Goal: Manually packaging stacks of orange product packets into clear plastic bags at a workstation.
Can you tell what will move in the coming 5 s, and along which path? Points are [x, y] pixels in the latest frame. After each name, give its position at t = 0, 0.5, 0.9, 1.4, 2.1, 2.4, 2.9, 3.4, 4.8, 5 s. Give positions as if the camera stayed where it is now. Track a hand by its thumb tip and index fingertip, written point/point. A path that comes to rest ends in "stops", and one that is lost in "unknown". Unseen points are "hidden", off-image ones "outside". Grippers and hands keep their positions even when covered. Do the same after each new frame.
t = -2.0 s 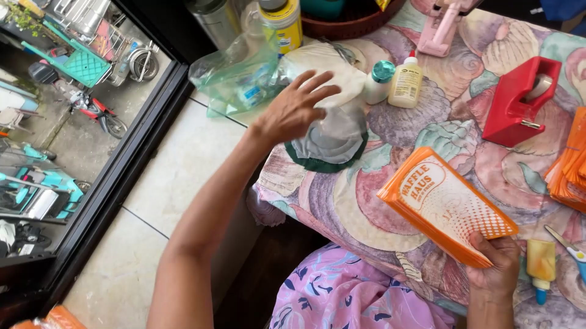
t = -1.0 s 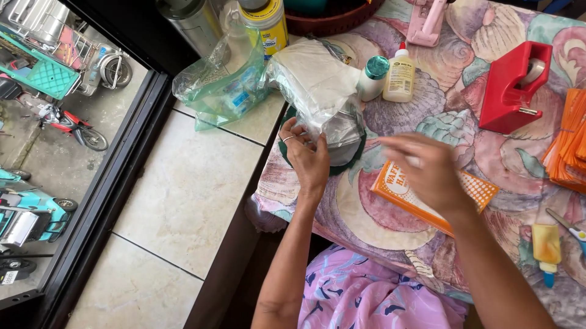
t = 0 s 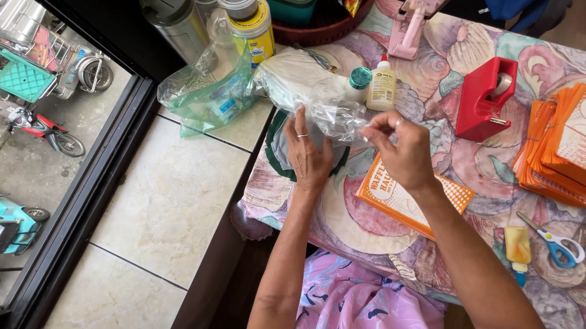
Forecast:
clear plastic bag: [341, 121] [389, 134] [432, 158] [466, 227] [479, 263] [564, 302] [564, 303] [553, 306] [362, 225] [361, 211]
left hand: [327, 136]/[300, 107] [310, 125]/[310, 125] [381, 185]/[363, 116] [388, 156]/[388, 147] [410, 316]/[404, 219] [415, 266]/[417, 266] [427, 266]/[455, 266] [487, 278]/[474, 282] [305, 223]/[320, 203] [316, 216]/[318, 191]
right hand: [358, 130]/[370, 135] [439, 138]/[450, 137] [532, 147]/[539, 151] [507, 227]/[504, 249] [552, 265]/[548, 259] outside outside [559, 308]/[559, 296] [438, 225]/[455, 210] [416, 194]/[419, 164]

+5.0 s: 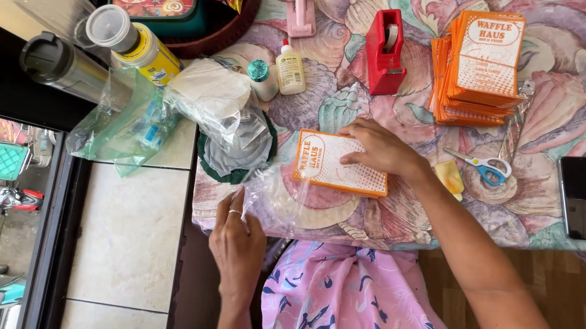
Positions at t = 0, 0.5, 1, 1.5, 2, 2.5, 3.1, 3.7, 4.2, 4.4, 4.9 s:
stack of orange Waffle Haus packets: [342, 163] [340, 166] [346, 154] [374, 152] [378, 163] [421, 179] [407, 189] [402, 200] [405, 203] [397, 197] [400, 187]
clear plastic bag: [273, 199] [251, 198] [253, 159] [332, 126] [332, 126] [328, 128] [358, 129] [384, 162] [399, 183] [394, 183] [392, 167]
left hand: [245, 214]/[241, 191] [324, 178]/[268, 160] [330, 164]/[254, 148] [361, 173]/[339, 119] [378, 171]/[356, 142] [367, 153]/[360, 130] [343, 178]/[403, 140] [389, 211]/[422, 219] [382, 251]/[380, 250] [367, 207]/[346, 183] [397, 199]/[391, 184]
right hand: [343, 164]/[341, 134] [336, 173]/[342, 142] [352, 164]/[364, 143] [368, 176]/[368, 149] [371, 171]/[378, 160] [424, 191]/[434, 159] [408, 204]/[413, 189] [404, 198]/[404, 162] [405, 199]/[415, 178] [401, 203]/[423, 182] [391, 214]/[432, 168]

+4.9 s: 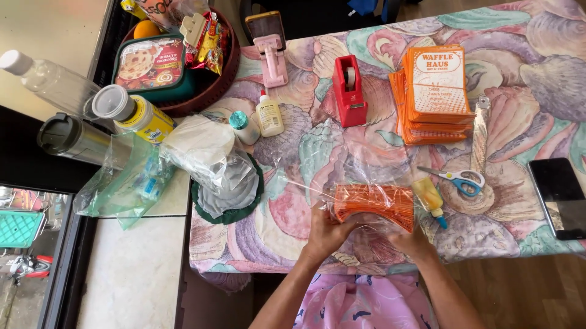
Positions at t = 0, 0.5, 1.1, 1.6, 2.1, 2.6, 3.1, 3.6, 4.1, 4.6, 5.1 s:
stack of orange Waffle Haus packets: [375, 206] [379, 218] [378, 224] [362, 195] [368, 196] [386, 142] [367, 185] [360, 179] [361, 192] [363, 218] [361, 212]
clear plastic bag: [357, 187] [369, 202] [375, 219] [356, 184] [365, 187] [390, 138] [374, 191] [374, 179] [360, 189] [360, 210] [366, 209]
left hand: [374, 217]/[366, 204] [363, 221]/[361, 214] [355, 215]/[348, 209] [355, 222]/[337, 216] [339, 252]/[340, 202] [316, 132]/[333, 117] [384, 259]/[318, 173] [347, 199]/[308, 159] [383, 230]/[335, 165] [322, 207]/[339, 201] [364, 216]/[338, 192]
right hand: [370, 232]/[399, 185] [377, 230]/[383, 214] [383, 222]/[386, 209] [374, 220]/[399, 202] [388, 250]/[396, 205] [467, 138]/[456, 136] [428, 148]/[424, 143] [442, 166]/[442, 155] [387, 251]/[390, 163] [392, 207]/[390, 198] [399, 202]/[393, 201]

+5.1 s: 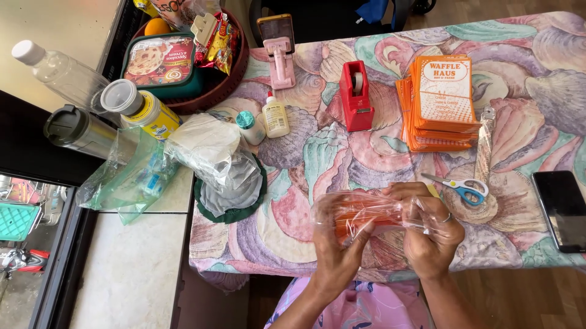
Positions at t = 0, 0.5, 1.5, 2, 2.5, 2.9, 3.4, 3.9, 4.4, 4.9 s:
stack of orange Waffle Haus packets: [368, 216] [372, 219] [375, 213] [376, 219] [366, 207] [366, 216] [361, 213] [354, 213] [355, 206] [352, 210]
clear plastic bag: [375, 212] [379, 211] [382, 208] [380, 214] [381, 241] [390, 223] [372, 213] [363, 213] [363, 207] [357, 210]
left hand: [370, 220]/[346, 195] [345, 210]/[357, 195] [362, 214]/[362, 191] [355, 209]/[364, 202] [386, 230]/[387, 222] [328, 220]/[322, 201] [314, 210]/[321, 213] [320, 215]/[318, 205] [305, 205]/[306, 200] [329, 213]/[316, 194]
right hand: [407, 207]/[401, 206] [382, 223]/[383, 205] [401, 209]/[397, 206] [399, 204]/[376, 196] [382, 233]/[374, 236] [429, 227]/[440, 219] [407, 209]/[413, 206] [402, 203]/[403, 200] [407, 202]/[408, 201] [400, 204]/[399, 207]

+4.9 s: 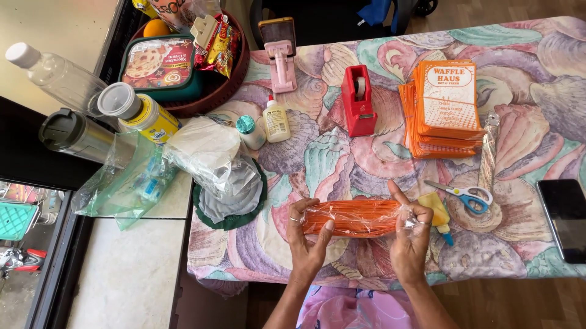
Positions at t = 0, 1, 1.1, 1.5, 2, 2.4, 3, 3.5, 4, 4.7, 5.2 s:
stack of orange Waffle Haus packets: [353, 218] [361, 221] [360, 220] [356, 215] [360, 215] [369, 206] [364, 188] [361, 188] [359, 191] [303, 197] [336, 207]
clear plastic bag: [359, 218] [367, 218] [367, 218] [365, 213] [366, 212] [393, 211] [352, 181] [350, 186] [356, 188] [379, 214] [384, 224]
left hand: [329, 221]/[317, 202] [314, 214]/[325, 213] [311, 213]/[321, 211] [298, 206]/[296, 196] [313, 204]/[318, 204] [392, 219]/[370, 161] [324, 172]/[327, 187] [324, 177]/[327, 184] [320, 181]/[333, 191] [370, 197]/[369, 198] [370, 204]/[352, 185]
right hand: [402, 213]/[402, 216] [404, 210]/[397, 214] [406, 211]/[399, 211] [406, 207]/[406, 207] [414, 200]/[410, 203] [384, 206]/[386, 187] [385, 206]/[414, 130] [362, 193]/[371, 168] [344, 219]/[385, 164] [357, 229]/[413, 151] [380, 252]/[379, 201]

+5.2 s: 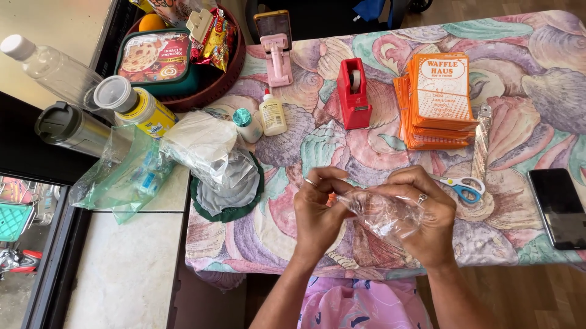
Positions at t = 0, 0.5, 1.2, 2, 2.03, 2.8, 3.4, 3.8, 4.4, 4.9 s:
stack of orange Waffle Haus packets: [333, 197] [354, 200] [343, 204] [346, 206] [346, 205] [353, 209] [351, 210] [346, 211] stops
clear plastic bag: [380, 213] [374, 203] [349, 200] [351, 204] [351, 204] [358, 205] [358, 208] [353, 210] stops
left hand: [366, 193]/[349, 176] [300, 200]/[302, 196] [302, 196]/[306, 195] [297, 199]/[307, 191] [297, 199]/[308, 194] [308, 202]/[313, 199] [310, 204]/[314, 196] [301, 205]/[307, 209] stops
right hand: [376, 239]/[375, 191] [410, 197]/[417, 194] [382, 208]/[401, 183] [390, 193]/[389, 190] [392, 193]/[390, 191] [400, 199]/[403, 194] [392, 206]/[395, 200] [385, 207]/[388, 203] [387, 213]/[391, 188] [388, 204]/[391, 201]

